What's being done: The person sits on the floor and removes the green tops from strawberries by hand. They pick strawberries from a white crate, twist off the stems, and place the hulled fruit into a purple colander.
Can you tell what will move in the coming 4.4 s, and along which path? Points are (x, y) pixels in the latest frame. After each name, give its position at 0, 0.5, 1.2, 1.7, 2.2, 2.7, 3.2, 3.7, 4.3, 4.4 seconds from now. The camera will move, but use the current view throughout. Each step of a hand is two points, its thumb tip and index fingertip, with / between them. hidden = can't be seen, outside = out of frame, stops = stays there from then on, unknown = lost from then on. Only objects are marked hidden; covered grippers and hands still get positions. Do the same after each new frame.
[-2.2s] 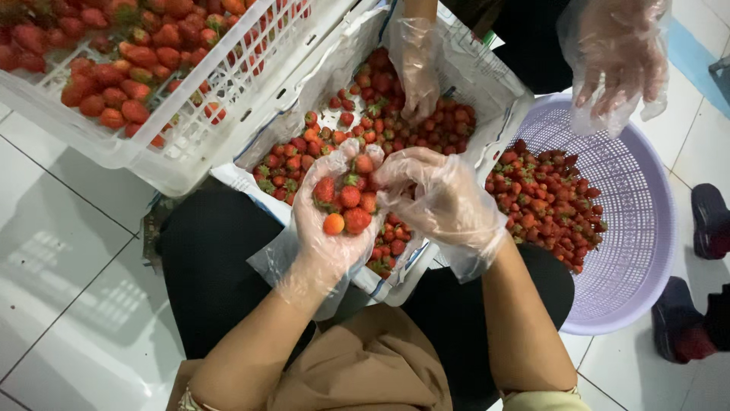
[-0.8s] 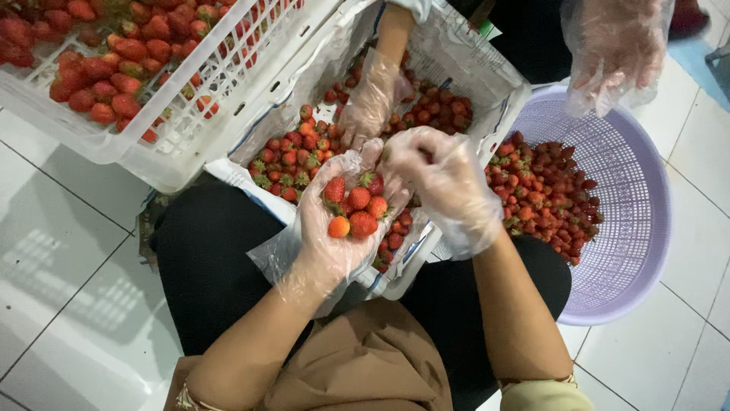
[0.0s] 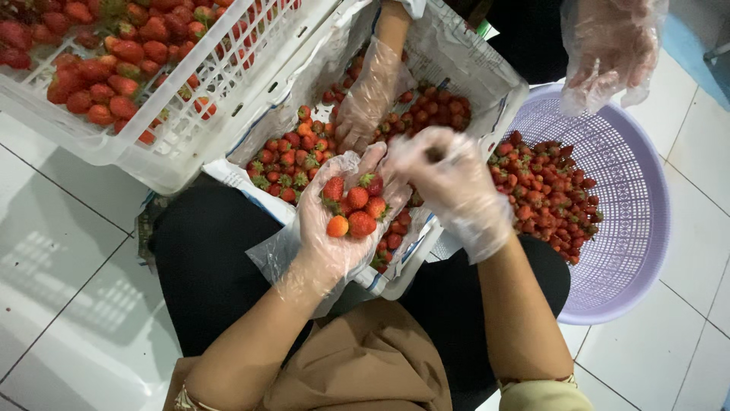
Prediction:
few small strawberries: (435, 154) (411, 167) (444, 162) (426, 161) (428, 164) (430, 167) (432, 169) hidden hidden hidden
left hand: (332, 162)/(350, 156) (328, 161)/(374, 145) (330, 163)/(380, 145) (331, 161)/(382, 145) (338, 162)/(380, 154) (348, 167)/(378, 166) (340, 159)/(386, 149) (337, 159)/(386, 147) (337, 165)/(377, 155) (334, 163)/(382, 154)
right hand: (398, 164)/(408, 158) (413, 160)/(415, 167) (450, 115)/(418, 148) (426, 121)/(407, 147) (407, 145)/(399, 148) (384, 164)/(386, 178) (443, 128)/(410, 163) (514, 179)/(530, 163) (396, 193)/(380, 187) (410, 175)/(403, 171)

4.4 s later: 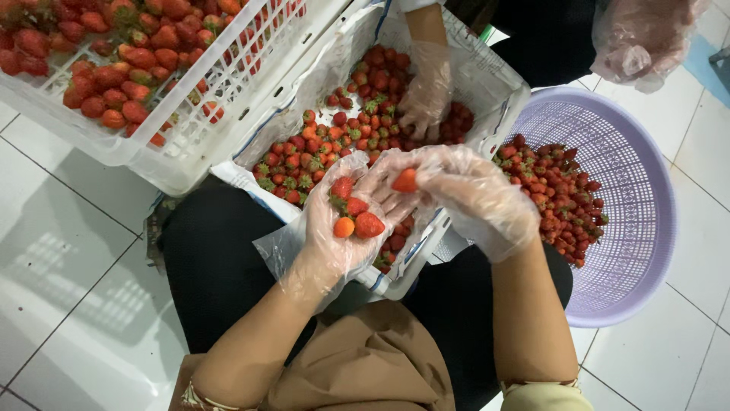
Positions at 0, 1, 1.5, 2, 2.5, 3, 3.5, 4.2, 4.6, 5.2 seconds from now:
handful of strawberries: (354, 210) (338, 201) (339, 203) (348, 197) (355, 192) (363, 170) (389, 191) (408, 173) stops
left hand: (342, 164)/(389, 156) (318, 160)/(359, 136) (323, 161)/(368, 135) (321, 159)/(358, 136) (327, 157)/(354, 137) (327, 162)/(356, 141) (366, 166)/(380, 144) (407, 198)/(385, 146) (406, 199)/(405, 163) (361, 166)/(371, 144)
right hand: (416, 176)/(410, 172) (399, 198)/(388, 182) (436, 152)/(406, 156) (352, 230)/(361, 209) (354, 217)/(355, 193) (379, 182)/(378, 167) (401, 152)/(372, 159) (419, 137)/(402, 146) (424, 145)/(401, 146) (435, 138)/(406, 150)

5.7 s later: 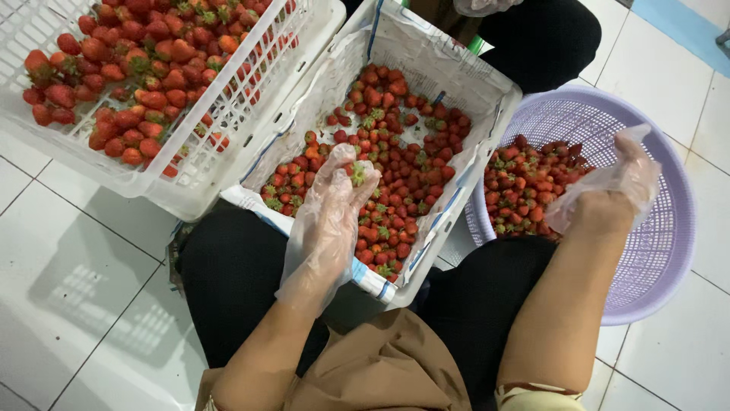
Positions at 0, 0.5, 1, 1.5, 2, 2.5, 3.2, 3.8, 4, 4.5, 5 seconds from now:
left hand: (342, 179)/(346, 158) (365, 175)/(370, 164) (220, 159)/(238, 126) (193, 187)/(208, 144) (170, 204)/(193, 173) (207, 195)/(228, 169) (241, 192)/(261, 167) (273, 186)/(292, 162) (293, 184)/(310, 162) (298, 183)/(314, 165) (294, 175)/(311, 161)
right hand: (618, 124)/(623, 131) (401, 167)/(375, 167) (640, 119)/(637, 120) (326, 218)/(317, 150) (309, 178)/(320, 168) (320, 156)/(334, 129) (320, 208)/(329, 166) (325, 199)/(325, 173) (328, 194)/(322, 175) (333, 198)/(330, 178) (339, 200)/(332, 185)

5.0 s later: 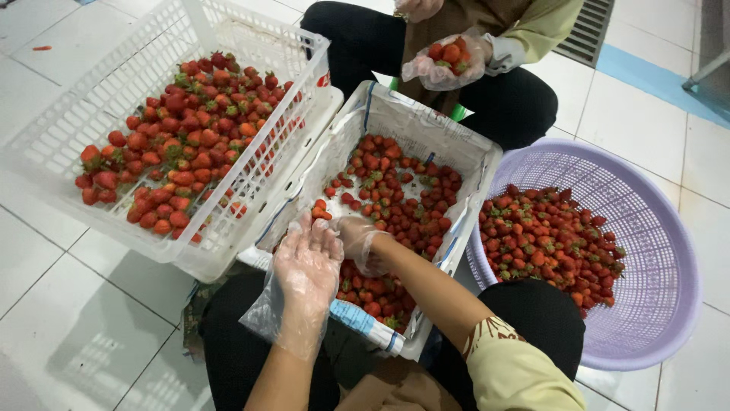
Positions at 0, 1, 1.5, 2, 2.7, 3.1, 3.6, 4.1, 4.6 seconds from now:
pair of strawberries: hidden hidden hidden hidden (382, 211) (386, 210) (391, 209) (395, 208) (401, 211)
left hand: (291, 229)/(307, 216) (314, 224)/(332, 210) (311, 225)/(331, 213) (279, 224)/(300, 214) (286, 223)/(306, 213) (300, 225)/(320, 212) stops
right hand: (335, 251)/(328, 237) (325, 267)/(313, 247) (346, 237)/(336, 212) (335, 254)/(342, 243) (394, 197)/(375, 199) (349, 246)/(351, 232) (348, 250)/(355, 237) (405, 202)/(387, 195) (414, 213)/(398, 196)

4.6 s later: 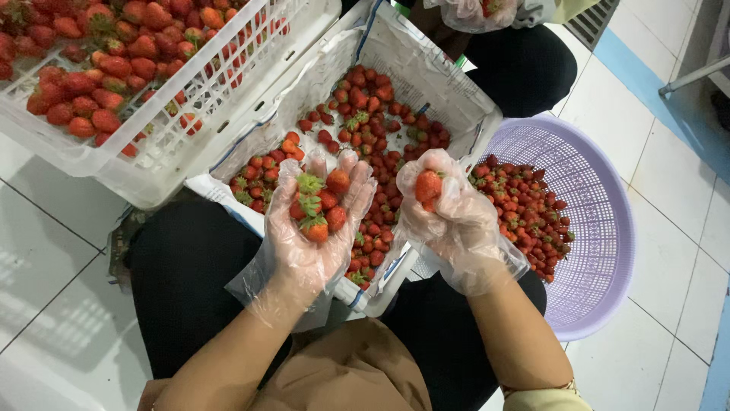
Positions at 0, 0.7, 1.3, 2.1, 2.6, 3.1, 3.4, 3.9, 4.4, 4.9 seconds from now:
handful of strawberries: (318, 203) (324, 208) (332, 214) (332, 213) (331, 217) (329, 212) (334, 211) (324, 210) stops
pair of strawberries: (428, 188) (429, 193) (441, 172) (412, 191) (423, 187) hidden hidden hidden hidden hidden
red strawberry: hidden hidden hidden hidden (349, 228) (348, 223) (351, 223) (408, 181) (407, 169) (411, 163)
left hand: (290, 177)/(315, 163) (300, 181)/(333, 157) (313, 179)/(347, 157) (312, 178)/(347, 157) (312, 180)/(347, 161) (312, 178)/(344, 155) (313, 179)/(347, 155) (302, 175)/(335, 154) (299, 176)/(330, 155) (298, 178)/(330, 156)
right hand: (447, 195)/(424, 167) (417, 159)/(415, 167) (467, 125)/(426, 176) (427, 156)/(389, 155) (462, 132)/(416, 169) (582, 122)/(590, 121) (361, 235)/(368, 203) (421, 152)/(390, 169) (421, 152)/(398, 156) (428, 141)/(402, 148)

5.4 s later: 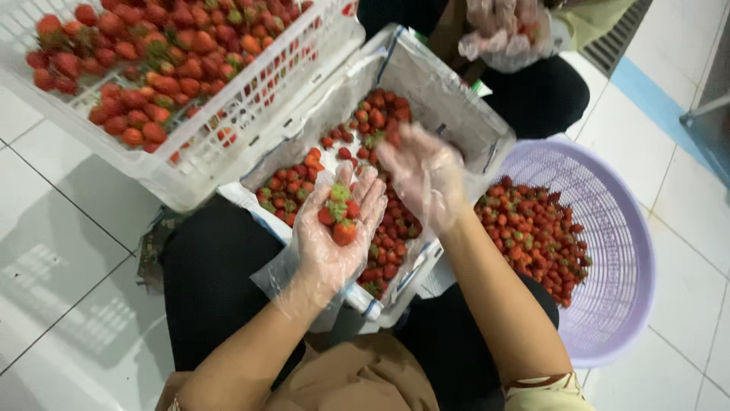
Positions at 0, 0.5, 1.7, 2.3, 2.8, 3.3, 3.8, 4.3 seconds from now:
handful of strawberries: (340, 213) (348, 216) (355, 231) (345, 233) (350, 232) (346, 226) (352, 228) (370, 249)
few leafy strawberries: hidden hidden hidden (445, 168) (394, 223) (423, 199) (425, 202) (388, 210)
left hand: (321, 184)/(346, 165) (331, 186)/(358, 171) (346, 189)/(389, 176) (344, 188)/(382, 174) (344, 188)/(377, 175) (333, 185)/(371, 168) (338, 183)/(382, 173) (349, 189)/(383, 197)
right hand: (411, 117)/(402, 114) (374, 184)/(363, 165) (380, 234)/(373, 211) (464, 147)/(423, 164) (365, 241)/(369, 222) (423, 170)/(404, 194) (420, 166)/(404, 191) (364, 210)/(364, 210)

